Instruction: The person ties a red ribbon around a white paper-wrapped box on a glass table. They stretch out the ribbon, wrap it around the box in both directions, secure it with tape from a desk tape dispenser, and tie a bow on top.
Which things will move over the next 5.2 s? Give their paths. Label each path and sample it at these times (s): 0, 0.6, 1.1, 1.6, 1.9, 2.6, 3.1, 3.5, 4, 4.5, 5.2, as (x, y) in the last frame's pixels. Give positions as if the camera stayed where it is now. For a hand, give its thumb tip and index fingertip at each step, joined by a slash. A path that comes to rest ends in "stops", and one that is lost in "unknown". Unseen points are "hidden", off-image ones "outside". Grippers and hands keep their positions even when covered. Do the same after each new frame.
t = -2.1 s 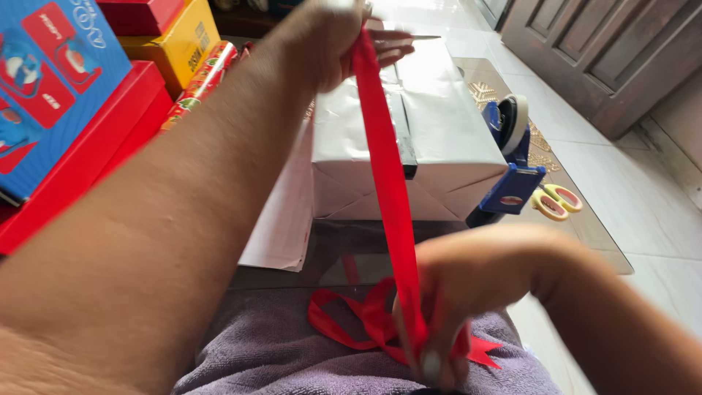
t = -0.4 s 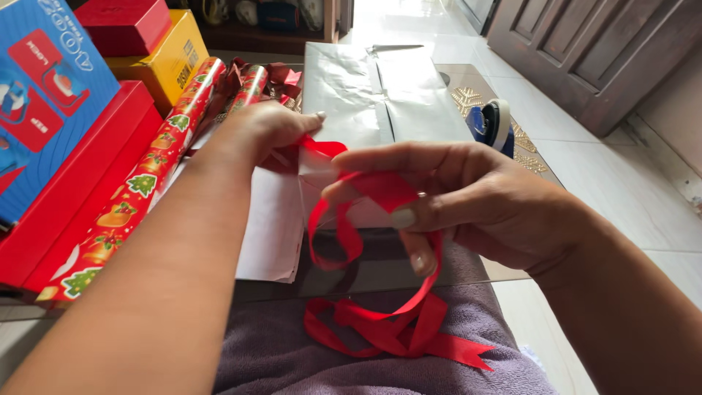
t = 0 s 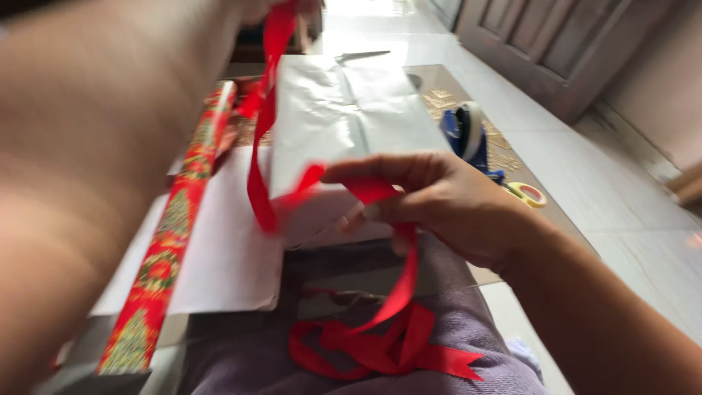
red satin ribbon: (367, 192) (331, 195) (329, 220) (332, 202) (410, 207) (399, 178) (429, 129) (390, 121) (350, 153) (314, 164) (382, 62)
left hand: (281, 27)/(260, 43) (339, 91)/(306, 112) (329, 120)/(315, 115) (380, 124)/(384, 121) (411, 131)/(416, 121) (414, 102)/(425, 99) (441, 154)/(452, 171) (302, 137)/(316, 170) (199, 55)/(230, 72) (349, 5)/(378, 17) (350, 56)/(343, 92)
right hand: (366, 209)/(328, 174) (355, 219)/(332, 212) (389, 288)/(357, 299) (417, 171)/(400, 175) (442, 114)/(429, 119) (466, 44)/(442, 49) (460, 36)/(441, 39) (596, 48)/(592, 44) (582, 126)/(566, 127) (432, 5)/(388, 68) (453, 27)/(435, 39)

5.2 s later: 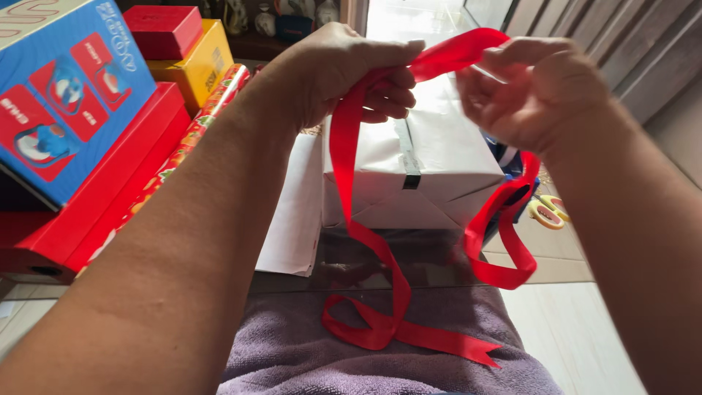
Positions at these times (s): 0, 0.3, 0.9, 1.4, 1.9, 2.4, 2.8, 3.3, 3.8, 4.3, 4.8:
red satin ribbon: (439, 60) (426, 70) (422, 89) (426, 91) (443, 98) (425, 104) (437, 109) (378, 88) (396, 118) (396, 105) (416, 104)
left hand: (417, 50)/(404, 81) (415, 73)/(408, 90) (391, 105)/(393, 115) (348, 103)/(353, 116) (311, 117)/(318, 127) (245, 97)/(258, 107) (196, 82)/(208, 110) (364, 64)/(374, 81) (388, 108)/(387, 125) (401, 122)/(393, 129) (407, 128)/(402, 136)
right hand: (504, 35)/(485, 46) (453, 33)/(435, 60) (494, 57)/(480, 64) (541, 57)/(530, 59) (604, 65)/(595, 64) (640, 81)/(628, 83) (634, 89)/(619, 93) (411, 79)/(398, 129) (419, 88)/(406, 100) (423, 79)/(415, 93) (450, 54)/(438, 66)

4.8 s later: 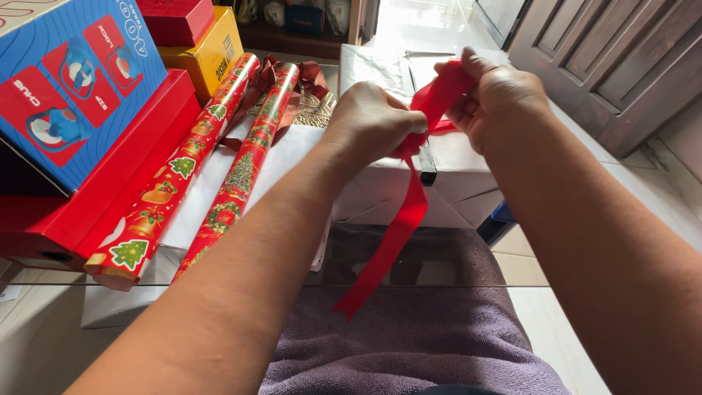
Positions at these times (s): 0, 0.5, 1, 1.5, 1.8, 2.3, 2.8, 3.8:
red satin ribbon: (437, 99) (450, 112) (439, 117) (395, 104) (396, 110) (402, 105) (402, 116) (374, 127)
left hand: (428, 124)/(422, 132) (392, 136)/(388, 148) (324, 123)/(329, 137) (362, 93)/(353, 105) (383, 114)/(367, 119) (325, 106)/(318, 124) (250, 126)/(263, 136) (303, 64)/(320, 65)
right hand: (474, 50)/(460, 61) (529, 67)/(516, 71) (565, 94)/(546, 98) (421, 94)/(408, 152) (407, 88)/(394, 107) (474, 56)/(470, 78) (543, 76)/(531, 85) (503, 81)/(495, 87)

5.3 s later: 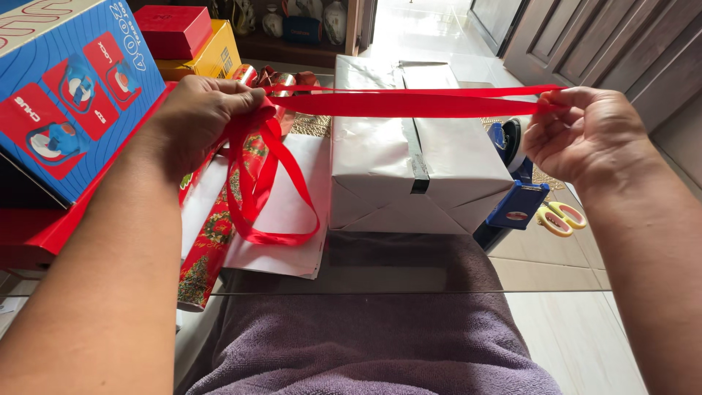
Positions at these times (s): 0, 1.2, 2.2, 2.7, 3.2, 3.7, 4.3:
red satin ribbon: (362, 104) (352, 77) (367, 138) (363, 149) (379, 170) (398, 129) (396, 128)
left hand: (257, 92)/(267, 98) (209, 41)/(227, 55) (390, 99)/(374, 75) (414, 63)/(402, 84) (411, 71)/(380, 48) (393, 94)/(399, 86) (407, 111)/(403, 96)
right hand: (559, 86)/(544, 92) (586, 78)/(570, 74) (471, 74)/(473, 54) (476, 102)/(467, 85) (428, 138)/(417, 130) (412, 97)/(404, 93) (410, 109)/(407, 105)

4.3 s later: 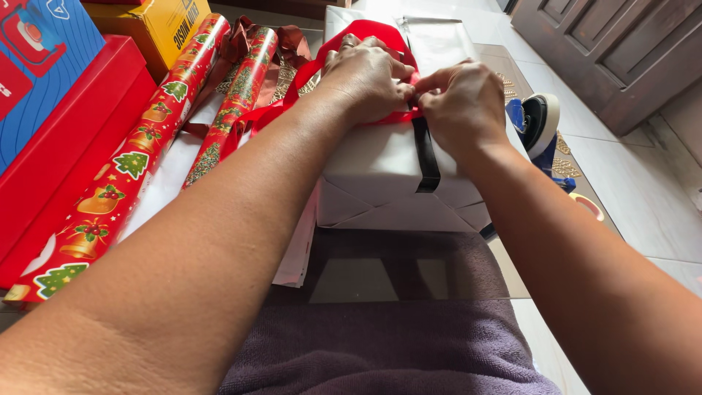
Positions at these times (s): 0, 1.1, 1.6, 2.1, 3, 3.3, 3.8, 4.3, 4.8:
red satin ribbon: (400, 115) (398, 117) (401, 117) (404, 112) (405, 113) (405, 114) (403, 114) (401, 104) (408, 92)
left hand: (416, 95)/(411, 74) (420, 103)/(410, 66) (421, 117)/(411, 66) (425, 121)/(410, 72) (428, 120)/(411, 77) (426, 120)/(410, 77) (424, 122)/(408, 71) (423, 122)/(405, 63) (425, 121)/(405, 60)
right hand: (419, 92)/(415, 87) (419, 127)/(413, 112) (428, 133)/(418, 118) (546, 129)/(548, 130) (562, 195)/(549, 199) (536, 207)/(530, 206) (587, 141)/(582, 140) (435, 69)/(433, 30) (412, 78)/(412, 39)

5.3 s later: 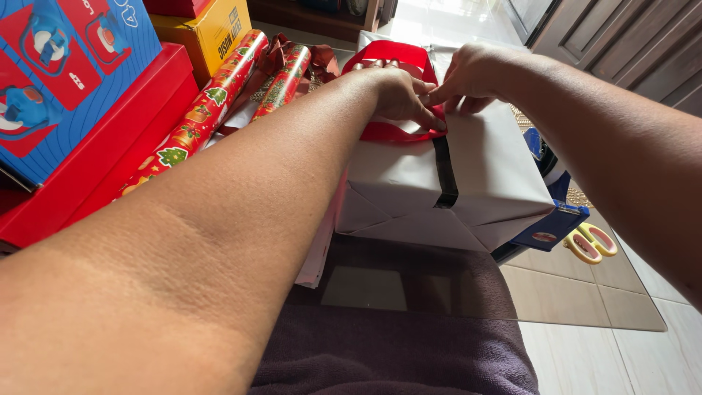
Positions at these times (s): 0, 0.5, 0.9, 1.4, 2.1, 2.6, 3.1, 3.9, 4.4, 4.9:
red satin ribbon: (432, 112) (438, 112) (436, 113) (437, 111) (433, 117) (429, 114) (442, 107) (468, 219) (448, 180) (448, 199)
left hand: (448, 136)/(437, 86) (444, 140)/(435, 86) (440, 138)/(429, 81) (443, 133)/(429, 83) (449, 117)/(432, 86) (424, 98)/(416, 52) (435, 124)/(404, 104) (444, 150)/(450, 140) (440, 122)/(441, 98) (455, 169)/(451, 132)
right hand: (429, 105)/(457, 104) (443, 101)/(471, 109) (452, 96)/(470, 101) (436, 110)/(467, 103) (438, 111)/(472, 109) (436, 111)/(471, 109) (488, 122)/(488, 121) (493, 207)/(464, 215) (456, 251)/(442, 269) (446, 263)/(434, 276)

